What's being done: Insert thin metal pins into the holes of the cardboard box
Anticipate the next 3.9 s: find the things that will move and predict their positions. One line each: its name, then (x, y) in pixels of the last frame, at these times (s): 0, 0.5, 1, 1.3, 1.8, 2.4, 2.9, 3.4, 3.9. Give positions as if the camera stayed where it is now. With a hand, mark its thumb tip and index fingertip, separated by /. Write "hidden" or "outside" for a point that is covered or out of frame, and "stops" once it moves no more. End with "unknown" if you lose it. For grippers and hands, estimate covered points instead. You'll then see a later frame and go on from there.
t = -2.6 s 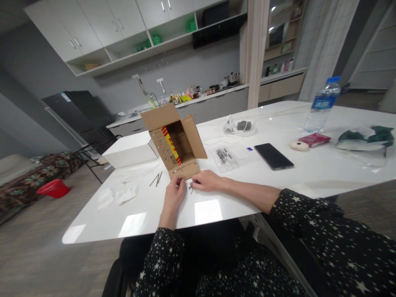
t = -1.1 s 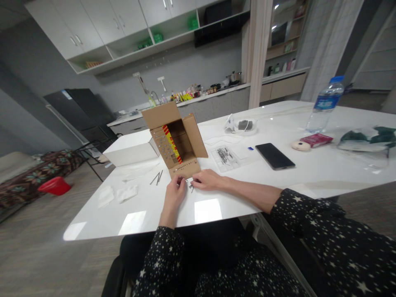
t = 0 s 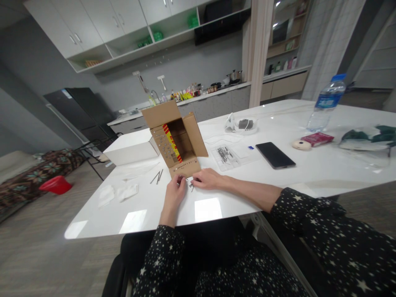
thin metal pin: (179, 181) (177, 179) (176, 177) (177, 177) (180, 170) (182, 167) (184, 170) stops
left hand: (185, 179)/(186, 179) (181, 177)/(183, 176) (181, 178)/(182, 176) (181, 178)/(182, 175) (183, 170)/(184, 169) (184, 169)/(185, 167) (186, 171)/(187, 170) stops

